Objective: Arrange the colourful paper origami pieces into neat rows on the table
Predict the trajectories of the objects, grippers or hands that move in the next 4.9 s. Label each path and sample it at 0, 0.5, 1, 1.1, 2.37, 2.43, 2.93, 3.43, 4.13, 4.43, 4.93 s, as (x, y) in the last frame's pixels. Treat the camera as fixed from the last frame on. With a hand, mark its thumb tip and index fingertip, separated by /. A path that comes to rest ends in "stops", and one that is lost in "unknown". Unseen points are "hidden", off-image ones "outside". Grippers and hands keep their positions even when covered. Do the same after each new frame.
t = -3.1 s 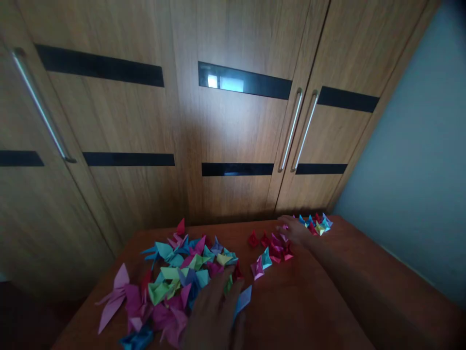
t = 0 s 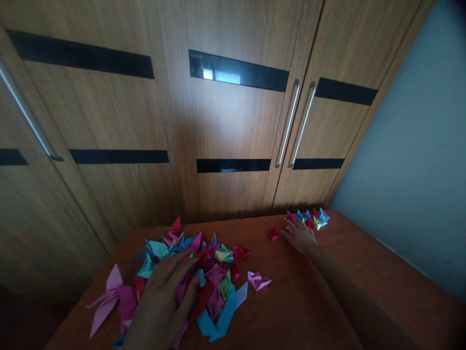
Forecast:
bunch of small multicoloured origami: (310, 219) (303, 221) (298, 222) (295, 222) (295, 250) (296, 255) (256, 262) hidden hidden hidden hidden
heap of colourful origami: (182, 282) (174, 278) (174, 278) (174, 278) (174, 278) (174, 278) (174, 278) (185, 280) (194, 287) (197, 286) (196, 282)
small yellow origami piece: hidden hidden hidden hidden (303, 291) (303, 291) (300, 295) (298, 300) (298, 300) (284, 292) hidden
red origami piece: hidden hidden hidden hidden (322, 328) (322, 328) (322, 328) (322, 328) (319, 331) (288, 307) hidden
left hand: (196, 278)/(201, 257) (279, 266)/(272, 232) (292, 266)/(280, 224) (294, 265)/(281, 224) (293, 260)/(295, 246) (291, 260)/(294, 250) (253, 255)/(259, 237) (174, 266)/(179, 245) (212, 304)/(217, 276) (196, 287)/(192, 275) (237, 338)/(247, 296)

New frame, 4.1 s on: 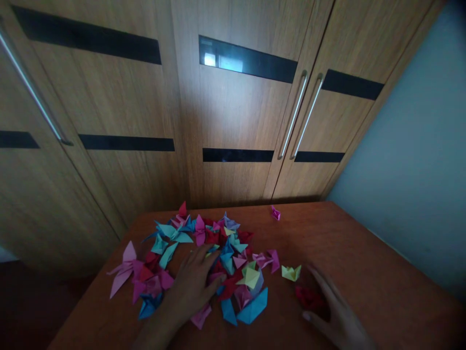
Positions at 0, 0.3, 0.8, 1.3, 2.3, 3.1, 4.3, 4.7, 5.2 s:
small yellow origami piece: (291, 273) (280, 268) hidden hidden hidden hidden hidden hidden hidden
red origami piece: (309, 298) (283, 279) hidden hidden (265, 279) (265, 279) (266, 276) (251, 252) hidden
blue origami boat: (254, 308) (254, 308) (254, 308) (254, 308) (254, 308) (254, 308) (254, 308) (260, 325) (261, 317)
left hand: (218, 275)/(222, 253) (204, 261)/(199, 251) (240, 301)/(249, 269) (217, 278)/(223, 264) (198, 260)/(203, 253) (187, 258)/(192, 251) (188, 258)/(189, 248) (201, 262)/(202, 251) unknown
right hand: (309, 310)/(311, 270) (275, 283)/(274, 249) (264, 269)/(255, 248) (270, 259)/(266, 253) (276, 271)/(266, 256) (267, 217)/(266, 208) (262, 293)/(263, 256) (248, 261)/(245, 241) (270, 301)/(267, 271)

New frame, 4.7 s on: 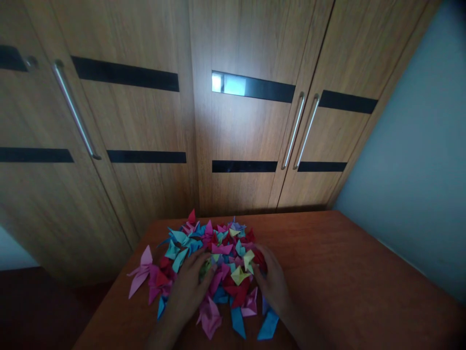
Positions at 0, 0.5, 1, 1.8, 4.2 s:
blue origami boat: (269, 325) (269, 322) (261, 295) (259, 280) (260, 280)
right hand: (256, 266)/(253, 247) (278, 306)/(275, 277) (264, 304)/(255, 275) (265, 279)/(263, 295) unknown

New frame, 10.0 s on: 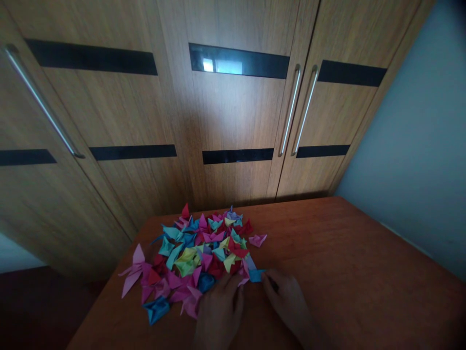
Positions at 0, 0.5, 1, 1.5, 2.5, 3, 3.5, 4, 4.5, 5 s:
small pink origami piece: (243, 274) (243, 276) (243, 276) (243, 276) (239, 281) (240, 283) (246, 279) (249, 280) (269, 214) (262, 207)
left hand: (236, 288)/(246, 278) (247, 327)/(251, 335) (246, 321)/(251, 330) (246, 324)/(251, 333) (235, 302)/(242, 302) (230, 300)/(239, 301) (234, 300)/(244, 297) (233, 297)/(240, 286) (267, 309)/(277, 304) (274, 317)/(280, 314)
right hand: (266, 276)/(262, 287) (264, 280)/(264, 293) (263, 281)/(263, 293) (276, 263)/(273, 260) (265, 251)/(260, 246) (264, 251)/(259, 251) (252, 272)/(247, 269) (255, 267)/(255, 273) (274, 217)/(274, 218) (264, 213)/(267, 214)

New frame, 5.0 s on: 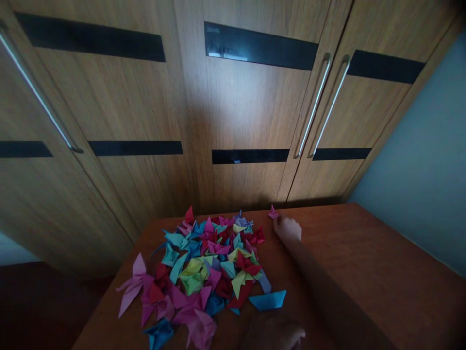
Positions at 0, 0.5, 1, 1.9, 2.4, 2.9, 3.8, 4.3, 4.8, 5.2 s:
left hand: (294, 347)/(301, 344) outside/(303, 344) (290, 340)/(302, 333) (277, 341)/(292, 332) (276, 338)/(289, 331) (277, 340)/(290, 330) (278, 335)/(290, 331) (279, 337)/(291, 333) (262, 314)/(277, 298) (229, 269)/(235, 257)
right hand: (276, 219)/(278, 220) (277, 221)/(281, 222) (283, 223)/(283, 228) (275, 219)/(278, 213) (276, 218)/(275, 218) (274, 219)/(275, 215) (271, 218)/(278, 212) (274, 223)/(277, 220) (258, 253)/(255, 237) (255, 281)/(248, 267)

